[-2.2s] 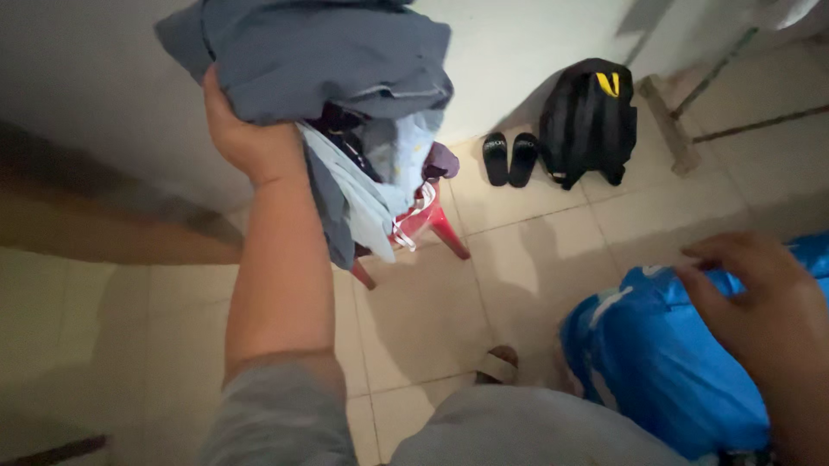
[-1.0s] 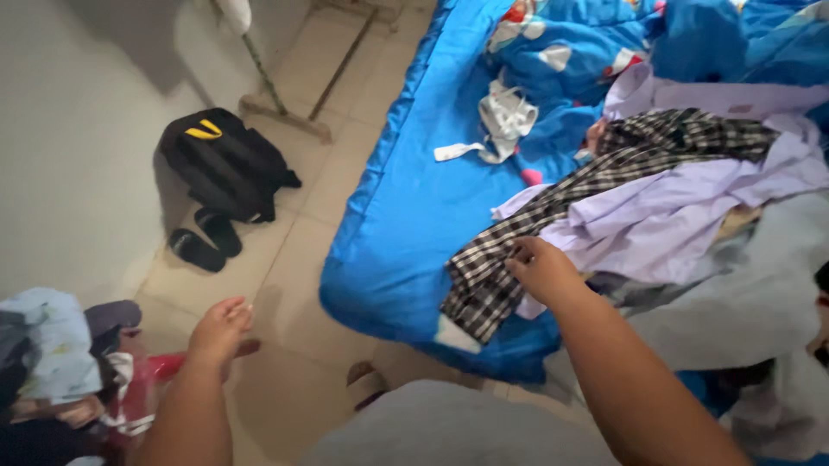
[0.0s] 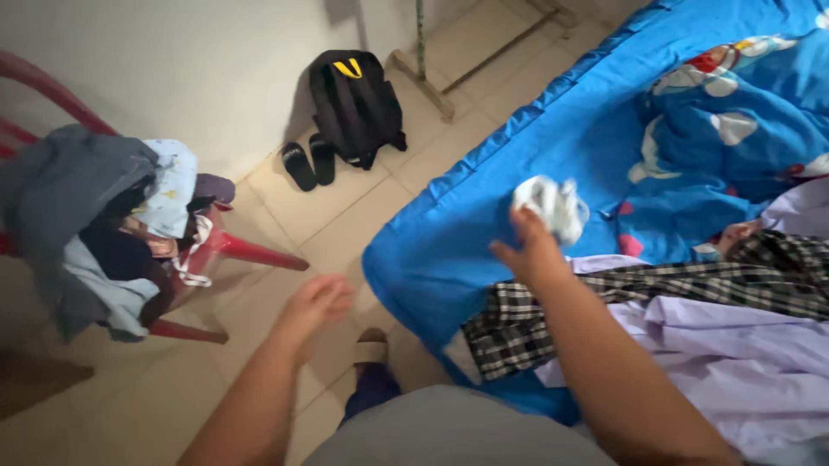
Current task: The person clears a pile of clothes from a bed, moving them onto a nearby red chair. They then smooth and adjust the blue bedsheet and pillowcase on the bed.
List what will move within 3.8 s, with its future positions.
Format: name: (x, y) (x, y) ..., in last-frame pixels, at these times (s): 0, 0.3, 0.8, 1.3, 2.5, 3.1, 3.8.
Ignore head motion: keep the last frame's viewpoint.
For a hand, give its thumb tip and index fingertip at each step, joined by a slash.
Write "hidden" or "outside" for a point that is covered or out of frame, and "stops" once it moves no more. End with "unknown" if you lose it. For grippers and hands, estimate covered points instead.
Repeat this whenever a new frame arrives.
white bra: (549, 207) (377, 270) (88, 190) outside hidden hidden hidden
lavender shirt: (732, 362) (732, 362) (732, 362) (732, 362) (732, 362) outside outside
black and white plaid garment: (648, 287) (648, 287) (648, 287) (648, 287) (648, 287) outside (534, 366)
left hand: (337, 285)/(345, 279) (369, 245)/(400, 267) (64, 169)/(60, 147) (245, 237)/(250, 244) (771, 381)/(764, 295) outside/(807, 309) (703, 190)/(725, 154)
right hand: (496, 249)/(516, 212) (380, 361)/(353, 307) (365, 305)/(366, 277) (385, 322)/(391, 298) outside outside outside

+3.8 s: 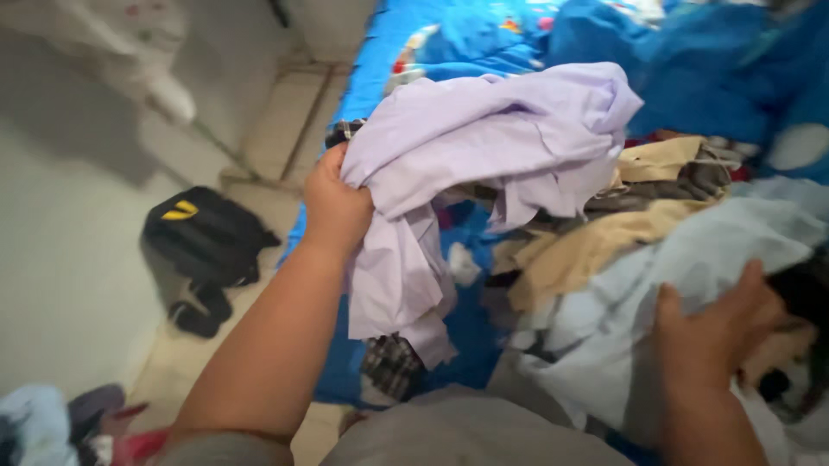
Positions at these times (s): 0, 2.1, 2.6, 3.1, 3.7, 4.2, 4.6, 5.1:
lavender shirt: (466, 142) outside outside stops
black and white plaid garment: (391, 362) outside outside outside outside outside outside outside
left hand: (370, 173)/(362, 144) outside outside outside outside outside outside outside

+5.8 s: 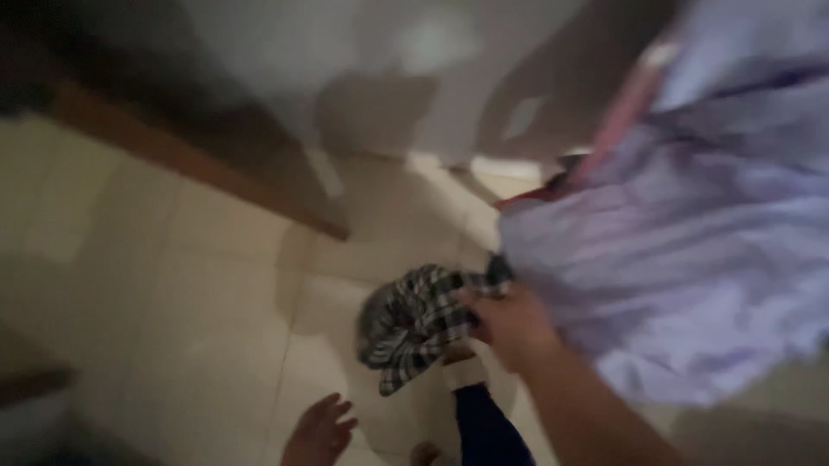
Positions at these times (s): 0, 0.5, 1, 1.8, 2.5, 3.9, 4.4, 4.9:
black and white plaid garment: (421, 317) (536, 123) stops
pale blue trousers bundled with pink and dark clothes: hidden hidden hidden outside outside outside (801, 405) (768, 184)
left hand: (335, 400)/(333, 402) (306, 349)/(307, 350) (414, 377)/(420, 365) outside outside outside outside outside
right hand: (470, 287)/(469, 285) (817, 136)/outside (799, 446)/(821, 418) outside outside outside outside outside

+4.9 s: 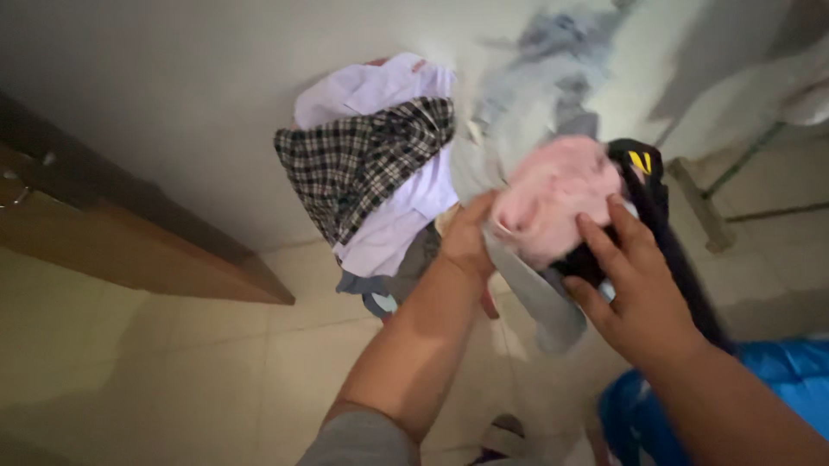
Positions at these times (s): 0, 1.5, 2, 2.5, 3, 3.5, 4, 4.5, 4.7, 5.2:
pale blue trousers bundled with pink and dark clothes: (544, 188) (429, 192) stops
left hand: (494, 195)/(518, 190) (548, 257)/(510, 234) (683, 360)/(648, 328) (641, 358)/(622, 332) outside outside outside outside outside outside
right hand: (573, 287)/(587, 223) outside unknown

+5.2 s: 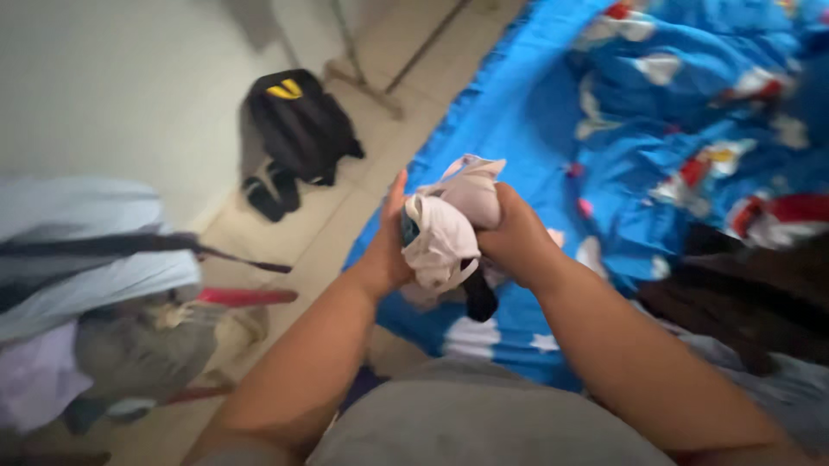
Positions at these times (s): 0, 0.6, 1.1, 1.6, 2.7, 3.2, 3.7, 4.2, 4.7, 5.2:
bunch of pale bras and teal underwear: (438, 243) (32, 301) outside outside hidden hidden hidden hidden hidden hidden
pink bra with peach garment: (473, 192) (50, 232) outside outside hidden hidden hidden hidden hidden hidden
bundle of brown, grey and tan clothes: (751, 317) (751, 317) (751, 317) (751, 317) (751, 317) (750, 329) (583, 267) (568, 264) (567, 244) (514, 218)
white and red shirt with beige bra: hidden hidden hidden hidden hidden outside outside outside (779, 384) (645, 322)
left hand: (445, 269)/(432, 207) (46, 298)/(37, 278) outside outside (388, 221)/(375, 191) (521, 277)/(515, 230) (569, 308)/(572, 272) (550, 302)/(531, 263) (547, 329)/(539, 289) (496, 301)/(494, 276)
right hand: (460, 230)/(474, 192) (63, 272)/(76, 235) (123, 289)/(135, 251) (354, 299)/(376, 279) outside outside (698, 378)/(717, 355) (762, 381)/(768, 381) (595, 324)/(599, 294) (521, 340)/(534, 301)

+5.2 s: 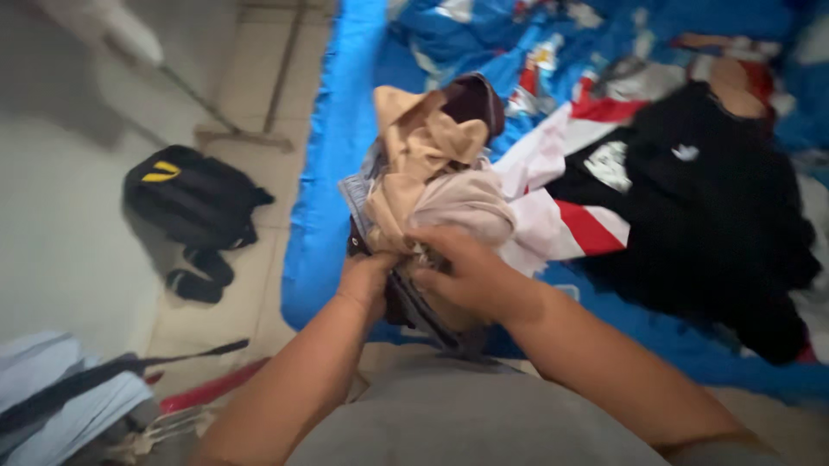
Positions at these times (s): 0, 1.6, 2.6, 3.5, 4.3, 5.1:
bundle of brown, grey and tan clothes: (414, 181) outside hidden hidden hidden outside
white and red shirt with beige bra: (505, 201) outside hidden hidden hidden outside
black garment with white logo: (700, 201) hidden (637, 165) (503, 167) (439, 159) outside
black garment with blue and white cloth: hidden hidden hidden (691, 169) (524, 123) outside
left hand: (407, 253)/(400, 234) outside (159, 268)/(118, 258) (458, 201)/(456, 173) (394, 192)/(398, 188) outside
right hand: (428, 271)/(419, 232) (211, 268)/(202, 235) (578, 229)/(656, 186) (490, 240)/(492, 195) (434, 233)/(424, 212) (286, 263)/(295, 256)

